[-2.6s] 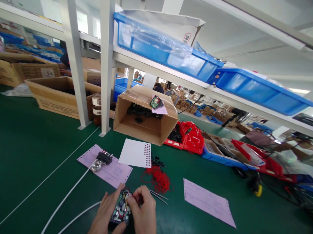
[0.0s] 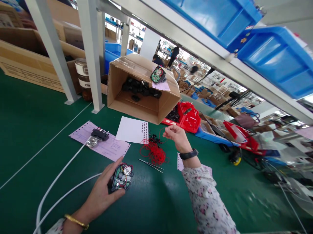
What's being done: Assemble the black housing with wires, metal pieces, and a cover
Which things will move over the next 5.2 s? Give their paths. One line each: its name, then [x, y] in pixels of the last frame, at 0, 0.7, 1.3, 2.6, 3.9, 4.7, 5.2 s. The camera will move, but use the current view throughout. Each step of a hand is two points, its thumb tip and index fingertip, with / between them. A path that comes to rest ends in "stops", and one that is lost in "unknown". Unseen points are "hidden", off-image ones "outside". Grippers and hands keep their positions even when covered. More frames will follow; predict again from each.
black housing with circuit board and white cable: [122, 177] [123, 177] [141, 182] [136, 186] [137, 183] [137, 183] [139, 179]
thin red rubber ring: [162, 136] [171, 184] [184, 173] [145, 180] [139, 178] [139, 178] [141, 180]
left hand: [123, 184]/[120, 159] [127, 185]/[122, 160] [144, 199]/[141, 169] [142, 204]/[142, 174] [138, 198]/[134, 174] [137, 196]/[136, 169] unknown
right hand: [165, 128]/[167, 131] [189, 184]/[188, 186] [187, 176]/[187, 181] [150, 176]/[150, 181] [134, 169]/[138, 170] [136, 168]/[139, 169] [145, 176]/[141, 173]

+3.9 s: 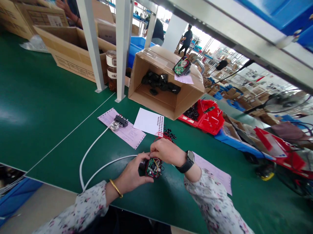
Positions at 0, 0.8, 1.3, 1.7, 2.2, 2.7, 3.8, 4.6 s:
black housing with circuit board and white cable: [152, 168] [152, 167] [154, 165] [156, 167] [158, 170] [159, 170] [158, 168] [155, 168]
thin red rubber ring: [154, 164] [154, 164] [156, 166] [157, 168] [158, 170] [158, 170] [158, 168] [155, 169]
right hand: [150, 155]/[153, 157] [152, 154]/[155, 156] [160, 164]/[156, 160] unknown

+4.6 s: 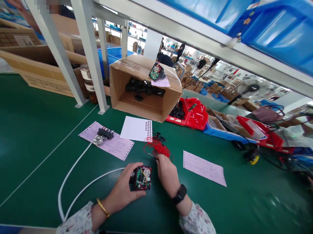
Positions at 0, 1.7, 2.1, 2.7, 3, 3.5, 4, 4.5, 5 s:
black housing with circuit board and white cable: [142, 178] hidden [142, 174] [106, 179] [117, 200] [142, 209] [146, 204] [144, 204] [143, 174]
metal tweezers: [154, 157] [142, 112] [155, 99] [169, 169] [154, 161] [173, 192] [175, 187] [174, 188] [179, 189]
white sheet with rows of metal pieces: [137, 129] [135, 127] [139, 101] [161, 208] [137, 198] stops
right hand: [160, 161]/[157, 161] [143, 116]/[145, 115] [154, 102]/[154, 102] [169, 176]/[171, 180] [155, 164]/[151, 163] [165, 184]/[163, 185] [164, 180]/[162, 183] [163, 181]/[164, 183] [172, 183]/[171, 183]

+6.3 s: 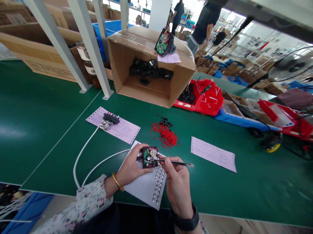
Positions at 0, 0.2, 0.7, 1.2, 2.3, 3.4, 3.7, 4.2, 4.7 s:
metal tweezers: [176, 162] [176, 163] [176, 161] [175, 161] [175, 159] [176, 160] [176, 160] [173, 177] [182, 172]
left hand: [152, 170]/[149, 147] [153, 170]/[149, 147] [153, 169]/[149, 147] [153, 170]/[149, 147] [152, 169]/[148, 145] [153, 168]/[147, 144] [152, 167]/[147, 149] [149, 165]/[151, 155] [150, 169]/[149, 159]
right hand: [167, 159]/[166, 161] [167, 159]/[165, 161] [166, 158]/[165, 160] [166, 157]/[166, 159] [164, 156]/[165, 158] [164, 157]/[164, 158] [164, 157]/[164, 158] [165, 168]/[164, 167] [173, 169]/[172, 170]

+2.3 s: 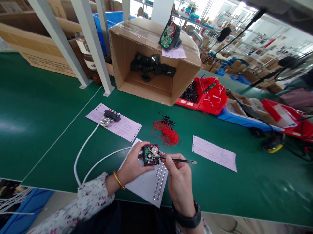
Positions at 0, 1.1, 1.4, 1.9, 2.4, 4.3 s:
metal tweezers: [178, 159] [179, 161] [179, 161] [177, 178] [184, 172] [145, 97]
left hand: [154, 168]/[150, 144] [155, 167]/[149, 143] [154, 166]/[149, 148] [151, 164]/[153, 154] [152, 168]/[151, 158] unknown
right hand: [167, 156]/[167, 158] [167, 157]/[167, 158] [167, 157]/[167, 158] [168, 169]/[168, 168] [175, 168]/[174, 170] [147, 96]/[147, 96]

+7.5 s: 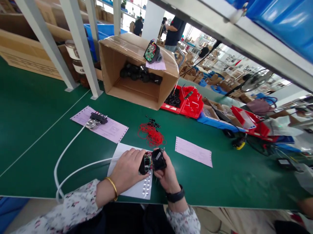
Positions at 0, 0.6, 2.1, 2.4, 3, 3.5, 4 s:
black housing with circuit board and white cable: [146, 163] [145, 163] [145, 162] [144, 162] [143, 163] [139, 164] [138, 165]
black plastic cover: [158, 159] [152, 159] [151, 157] [152, 156] [148, 159] [142, 160] [143, 162]
left hand: [147, 173]/[146, 155] [147, 169]/[146, 153] [146, 171]/[146, 156] [146, 172]/[147, 155] [146, 171]/[144, 154] [145, 168]/[141, 151] [143, 171]/[139, 154]
right hand: [163, 152]/[156, 151] [154, 157]/[149, 152] [153, 152]/[148, 149] [154, 149]/[149, 149] [150, 156]/[146, 150] [144, 158]/[142, 149] [139, 162]/[143, 151]

